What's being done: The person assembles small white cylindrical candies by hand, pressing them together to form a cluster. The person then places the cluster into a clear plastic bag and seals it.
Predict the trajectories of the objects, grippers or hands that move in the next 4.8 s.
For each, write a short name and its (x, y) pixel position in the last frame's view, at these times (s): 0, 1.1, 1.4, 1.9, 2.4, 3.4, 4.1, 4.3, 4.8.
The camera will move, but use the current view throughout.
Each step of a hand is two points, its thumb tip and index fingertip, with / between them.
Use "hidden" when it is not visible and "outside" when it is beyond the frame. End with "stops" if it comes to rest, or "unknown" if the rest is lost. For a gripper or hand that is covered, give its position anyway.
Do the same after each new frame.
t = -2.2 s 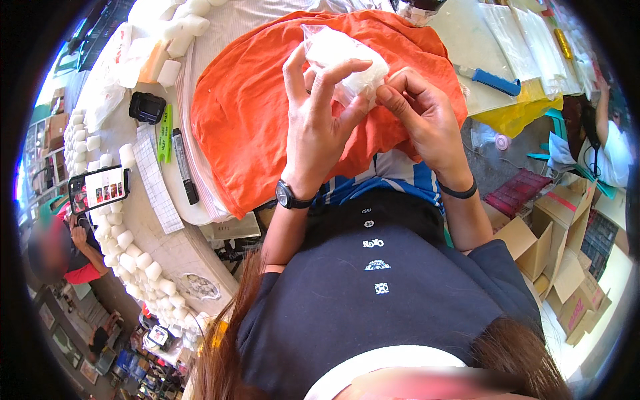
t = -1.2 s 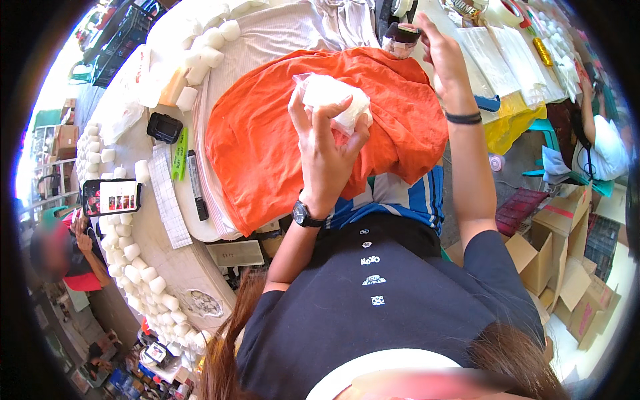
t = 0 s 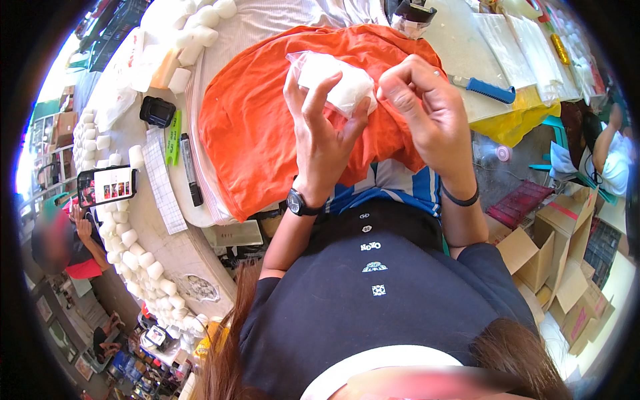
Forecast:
clear plastic pack of white cylinders: (335, 82) (334, 80) (335, 81) (344, 77) (346, 75) (332, 79) (331, 74) (325, 77) (324, 75)
left hand: (368, 108)/(330, 72) (365, 108)/(354, 90) (370, 105)/(341, 71) (382, 98)/(353, 77) (384, 95)/(359, 76) (374, 103)/(348, 70) (360, 113)/(357, 77) (352, 106)/(323, 78) (357, 110)/(344, 90)
right hand: (386, 86)/(383, 90) (368, 96)/(371, 104) (367, 102)/(373, 112) (403, 83)/(407, 87) outside (413, 57)/(406, 72) (396, 82)/(387, 92) (386, 89)/(379, 101) (364, 98)/(361, 107)

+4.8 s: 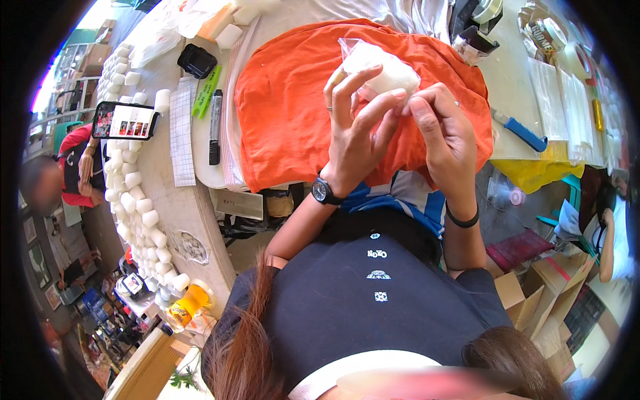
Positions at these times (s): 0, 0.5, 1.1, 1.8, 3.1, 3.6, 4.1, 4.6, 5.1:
clear plastic pack of white cylinders: (381, 71) (383, 76) (383, 85) (381, 61) (404, 80) (401, 72) (395, 77) (392, 75) (393, 66)
left hand: (401, 115)/(397, 91) (388, 124)/(396, 89) (372, 104)/(338, 46) (413, 96)/(374, 43) (407, 113)/(405, 64) (405, 109)/(419, 90) (417, 114)/(398, 63) (250, 37)/(194, 39) (397, 105)/(416, 88)
right hand: (414, 105)/(408, 113) (395, 110)/(403, 113) (393, 122)/(413, 76) (494, 30)/(482, 30) (432, 99)/(460, 85) (429, 88)/(457, 73) (428, 87)/(457, 62) (425, 87)/(456, 62) (428, 81)/(441, 58)

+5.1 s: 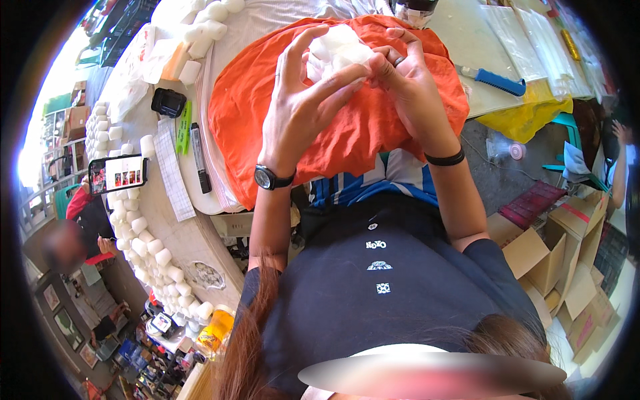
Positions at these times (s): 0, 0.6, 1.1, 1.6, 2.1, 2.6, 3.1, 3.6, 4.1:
clear plastic pack of white cylinders: (339, 54) (337, 54) (337, 57) (339, 58) (327, 53) (324, 53) (323, 52) (323, 52) (329, 52)
left hand: (355, 90)/(366, 68) (353, 88)/(365, 64) (357, 88)/(367, 66) (352, 83)/(355, 47) (340, 67)/(321, 31) (337, 70)/(315, 34) (339, 72)/(310, 30) (344, 78)/(325, 36) (341, 73)/(330, 37)
right hand: (376, 57)/(387, 31) (384, 62)/(369, 75) (374, 59)/(365, 74) (371, 65)/(364, 81) (346, 65)/(359, 66) outside (414, 23)/(418, 32) (359, 45)/(350, 62) (348, 64)/(351, 77)

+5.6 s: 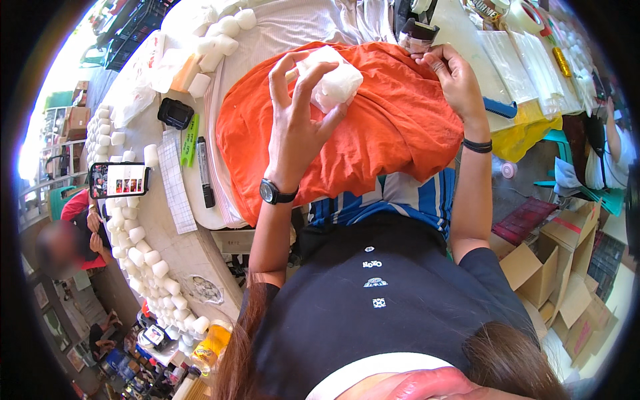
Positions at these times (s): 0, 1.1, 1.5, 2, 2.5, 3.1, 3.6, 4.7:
clear plastic pack of white cylinders: (331, 79) (321, 77) (321, 101) (358, 107) (329, 113) (339, 109) (331, 106) (341, 91)
left hand: (347, 101)/(332, 64) (339, 93)/(335, 58) (307, 74)/(281, 57) (250, 87)/(298, 60) (268, 85)/(294, 71) (295, 105)/(315, 80) (280, 117)/(297, 84) (326, 137)/(307, 83)
right hand: (428, 52)/(424, 57) (343, 76)/(345, 104) (344, 88)/(345, 61) (398, 77)/(368, 60) (320, 169)/(364, 77) (339, 150)/(378, 65) (334, 141)/(385, 64) (364, 120)/(367, 47)

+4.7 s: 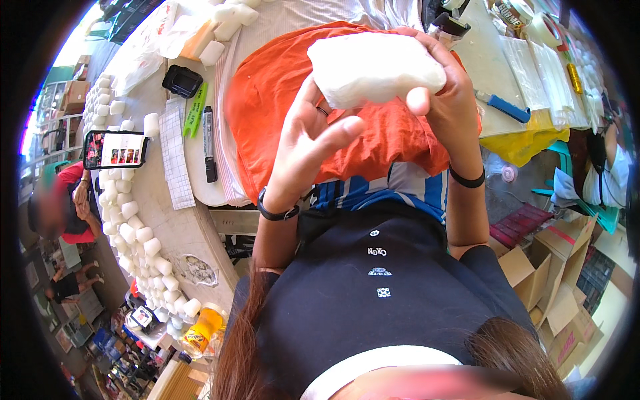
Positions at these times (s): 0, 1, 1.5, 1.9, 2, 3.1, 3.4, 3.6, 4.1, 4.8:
clear plastic pack of white cylinders: (375, 70) (359, 76) (354, 73) (354, 71) (357, 70) (356, 85) (355, 84) (355, 83) (351, 80) (384, 91)
left hand: (357, 113)/(335, 58) (375, 116)/(324, 47) (354, 93)/(317, 60) (348, 80)/(312, 49) (350, 81)/(322, 53) (361, 104)/(357, 74) (360, 97)/(357, 77) (356, 92)/(355, 76) (350, 87)/(349, 73) (396, 128)/(383, 101)
right hand: (400, 101)/(402, 32) (472, 34)/(452, 28) (461, 4)/(451, 6) (449, 44)/(439, 46) (452, 47)/(441, 48) (378, 80)/(362, 99) (377, 84)/(361, 99) (374, 89)/(361, 103) (357, 84)/(367, 112) (459, 72)/(401, 69)

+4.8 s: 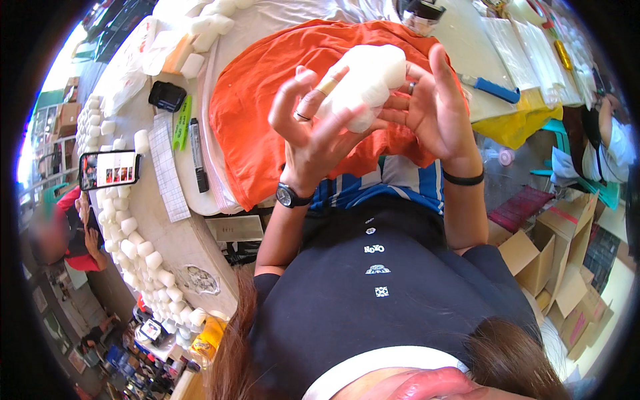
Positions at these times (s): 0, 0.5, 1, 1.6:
clear plastic pack of white cylinders: (362, 84) (454, 92) (515, 314) hidden
left hand: (379, 121)/(359, 95) (376, 118)/(323, 53) (438, 136)/(423, 68) (466, 344)/(509, 361)
right hand: (437, 56)/(378, 61) (487, 101)/(483, 76) (540, 250)/(550, 245) (575, 221)/(587, 219)

